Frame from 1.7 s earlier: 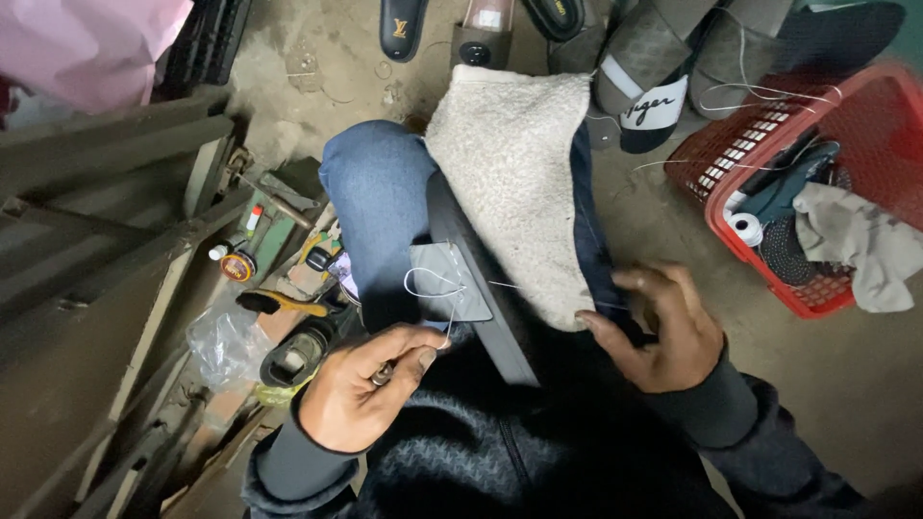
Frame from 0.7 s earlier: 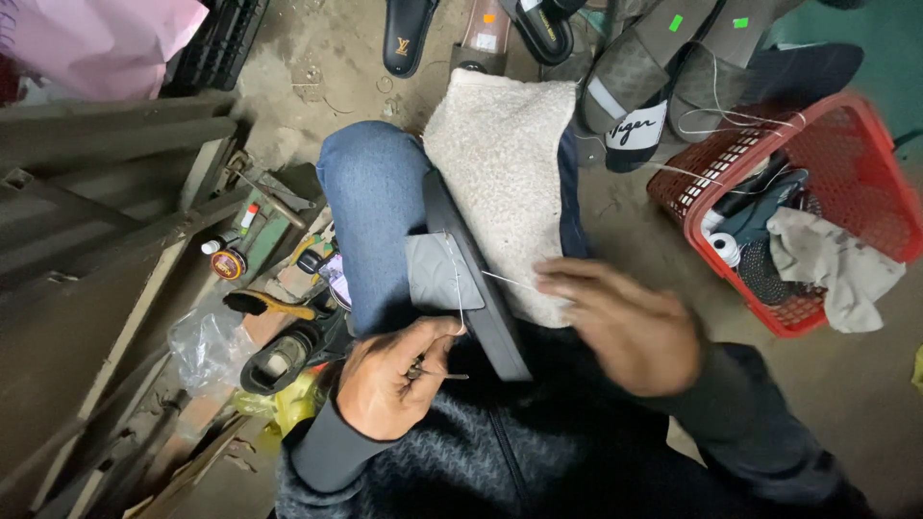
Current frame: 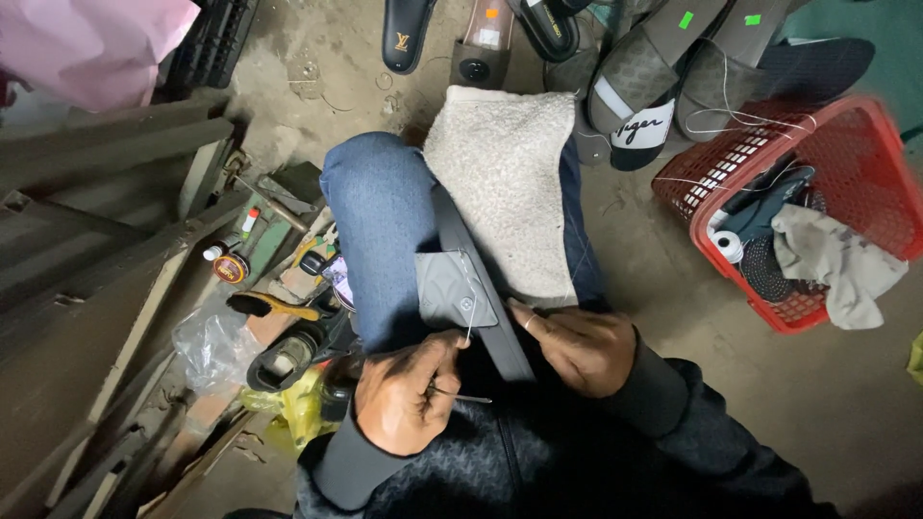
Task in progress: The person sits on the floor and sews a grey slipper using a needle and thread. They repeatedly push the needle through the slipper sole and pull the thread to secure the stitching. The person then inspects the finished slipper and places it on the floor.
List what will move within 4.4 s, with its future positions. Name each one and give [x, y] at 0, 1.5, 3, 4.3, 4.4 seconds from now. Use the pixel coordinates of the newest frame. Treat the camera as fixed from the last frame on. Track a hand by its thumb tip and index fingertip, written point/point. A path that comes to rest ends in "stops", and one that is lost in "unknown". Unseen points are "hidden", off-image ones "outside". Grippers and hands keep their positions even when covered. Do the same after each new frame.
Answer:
grey slipper: [473, 288] [465, 283] [470, 267] [417, 314] [420, 312]
sewing awl with wooden handle: [444, 395] [438, 325] hidden hidden hidden
white sewing thread: [472, 313] [506, 301] [507, 291] hidden hidden
left hand: [441, 366]/[463, 343] [408, 383]/[438, 322] [433, 320]/[479, 288] [352, 313]/[360, 310] [354, 312]/[362, 309]
right hand: [550, 328]/[518, 306] [469, 358]/[502, 294] [476, 339]/[504, 286] unknown

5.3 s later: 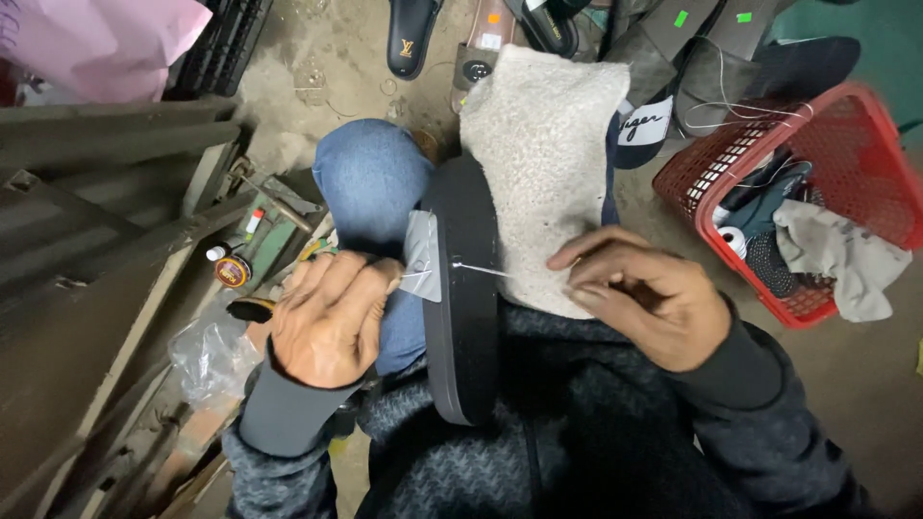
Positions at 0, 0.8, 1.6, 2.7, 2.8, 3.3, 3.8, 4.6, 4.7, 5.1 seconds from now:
grey slipper: [457, 285] [475, 268] [473, 256] [487, 263] [487, 263] [486, 266] [486, 276] [499, 268] stops
sewing awl with wooden handle: [405, 275] [449, 283] [436, 282] [376, 328] [397, 330] [434, 379] [433, 348] [415, 364] [425, 369] [483, 390]
white sewing thread: [487, 271] [499, 245] [469, 272] [480, 268] [480, 267] [479, 306] [479, 296] [552, 269] [556, 261] [510, 299]
left hand: [386, 283]/[400, 280] [427, 295]/[441, 299] [463, 294]/[424, 292] [415, 318]/[411, 306] [428, 309]/[427, 284] [458, 367]/[461, 366] [467, 321]/[461, 316] [452, 350]/[463, 344] [463, 348]/[483, 335] [488, 362]/[518, 338]
right hand: [580, 289]/[565, 291] [538, 262]/[507, 239] [524, 283]/[470, 259] [634, 329]/[611, 348] [653, 362]/[629, 383] [495, 358]/[519, 263] [488, 367]/[512, 267] [658, 274]/[654, 286] [686, 265]/[687, 293] [584, 294]/[556, 259]

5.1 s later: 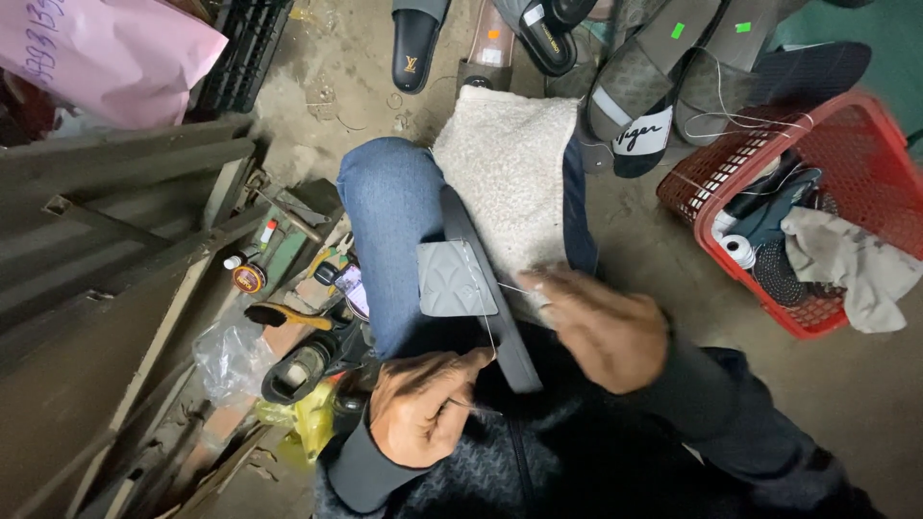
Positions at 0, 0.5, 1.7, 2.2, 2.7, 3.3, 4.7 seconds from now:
grey slipper: [479, 285] [483, 282] [473, 272] [472, 273] [466, 277] [469, 277] [444, 300]
sewing awl with wooden handle: [459, 402] [473, 408] [452, 312] [455, 311] [459, 310] [471, 302] [400, 310]
white sewing thread: [487, 317] [493, 323] [515, 290] [513, 292] [509, 298] [511, 299] [466, 280]
left hand: [464, 376]/[494, 354] [465, 375]/[494, 353] [420, 368]/[449, 323] [420, 373]/[447, 324] [428, 366]/[453, 310] [415, 349]/[465, 302] [394, 321]/[395, 315]
right hand: [559, 312]/[531, 279] [554, 335]/[528, 310] [479, 353]/[513, 288] [480, 353]/[508, 285] [480, 355]/[506, 287] [483, 351]/[509, 289] [622, 250]/[611, 239]

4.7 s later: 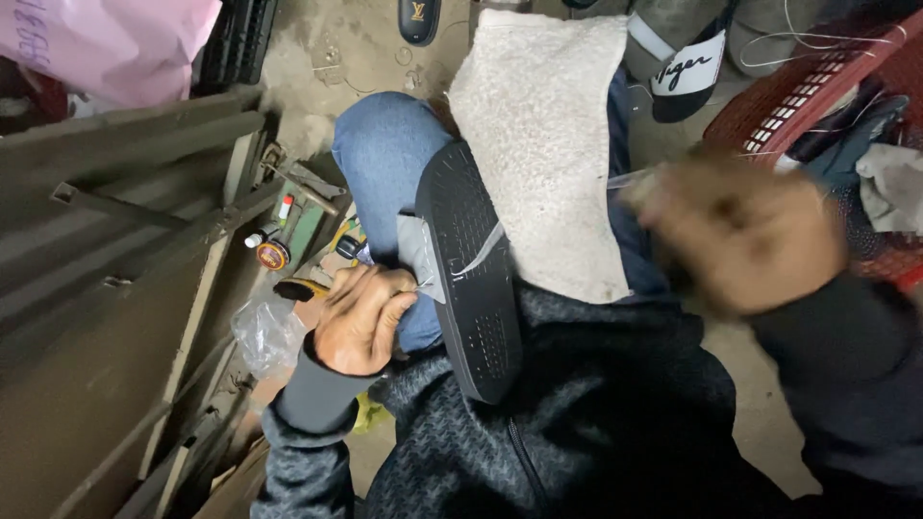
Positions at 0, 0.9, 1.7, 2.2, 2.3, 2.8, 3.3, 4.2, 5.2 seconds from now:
grey slipper: [461, 274] [480, 260] [470, 255] [468, 246] [471, 250] [481, 252] [479, 246] [488, 253] [486, 244]
sewing awl with wooden handle: [414, 287] [440, 277] [424, 295] [336, 361] [340, 364] [389, 334] [452, 362] [448, 333] [423, 324]
white sewing thread: [483, 251] [511, 292] [495, 263] [411, 308] [415, 312] [465, 269] [476, 287] [476, 283] [491, 279]
left hand: [407, 299]/[409, 292] [448, 296]/[440, 296] [466, 303]/[415, 298] [402, 355]/[336, 345] [398, 364]/[340, 354] [422, 315]/[428, 308] [466, 327]/[463, 340] [448, 306]/[447, 308] [466, 306]/[458, 293]
right hand: [664, 208]/[651, 196] [561, 336]/[533, 336] [525, 271]/[519, 273] [524, 272]/[499, 246] [543, 272]/[507, 256] [624, 367]/[603, 389] [508, 349]/[510, 259] [546, 297]/[564, 293] [503, 359]/[515, 265]

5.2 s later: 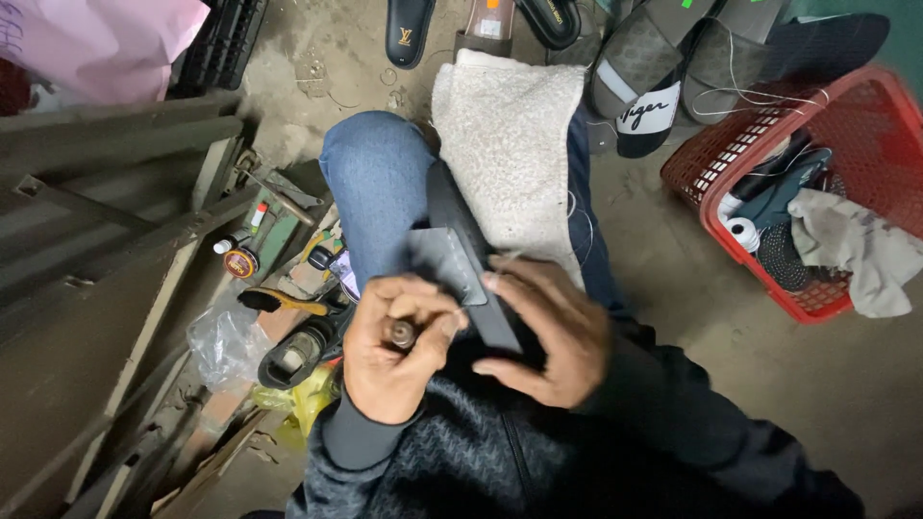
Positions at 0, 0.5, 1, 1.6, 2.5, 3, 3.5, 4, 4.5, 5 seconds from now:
sewing awl with wooden handle: [402, 333] [422, 375] [432, 404] [484, 404] [439, 310] [447, 304] [452, 303] [466, 291] [482, 278] [429, 289]
white sewing thread: [469, 293] [459, 312] [471, 315] [486, 296] [456, 310] [518, 287] [517, 289] [517, 289] [519, 284] [518, 281]
left hand: [444, 318]/[437, 305] [453, 354]/[454, 342] [467, 376]/[478, 358] [468, 366]/[509, 331] [411, 367]/[429, 324] [411, 363]/[440, 316] [414, 368]/[443, 304] [421, 346]/[457, 292] [432, 305]/[474, 280] [441, 313]/[487, 276]
right hand: [477, 369]/[491, 281] [471, 345]/[485, 267] [567, 336]/[564, 340] [522, 281]/[505, 266] [470, 371]/[505, 280] [473, 354]/[514, 293] [472, 349]/[509, 278] [488, 337]/[512, 274] [491, 331]/[511, 271] [491, 328]/[512, 268]

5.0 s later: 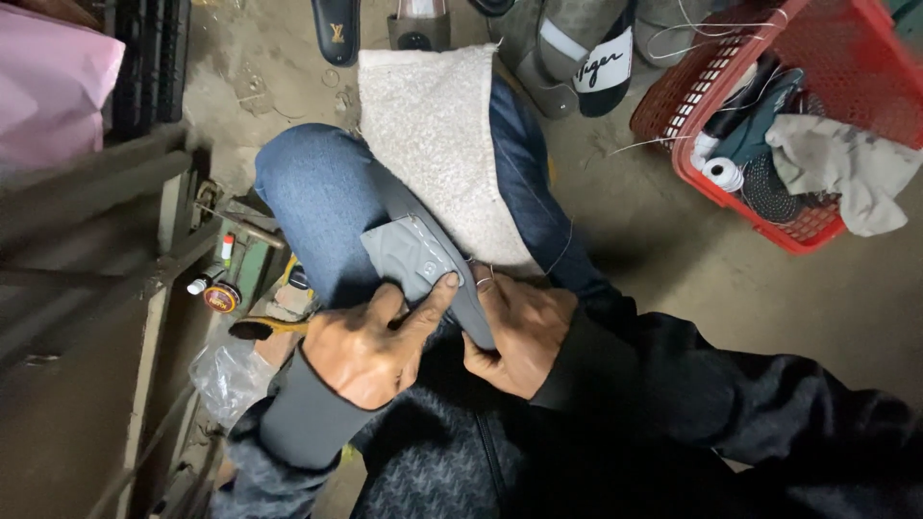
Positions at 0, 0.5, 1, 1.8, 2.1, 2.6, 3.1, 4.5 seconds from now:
grey slipper: [425, 259] [402, 295] [400, 298] [415, 283] [418, 276] [414, 269] [416, 270] [421, 292]
sewing awl with wooden handle: [389, 306] [343, 325] [338, 331] [397, 337] [400, 327] [394, 324] [380, 332] [366, 334]
white sewing thread: [483, 278] [425, 296] [431, 281] [445, 279] [444, 275] [406, 316] [407, 316] [437, 294]
left hand: [411, 326]/[448, 281] [349, 332]/[343, 291] [346, 342]/[334, 300] [404, 343]/[399, 331] [419, 337]/[396, 338] [422, 330]/[365, 352] [389, 345]/[386, 322] [371, 342]/[403, 318]
right hand: [465, 332]/[475, 267] [512, 311]/[502, 292] [714, 96]/[715, 68] [448, 355]/[460, 251] [446, 344]/[459, 248] [441, 339]/[457, 242] [447, 339]/[456, 245] [457, 306]/[444, 276]

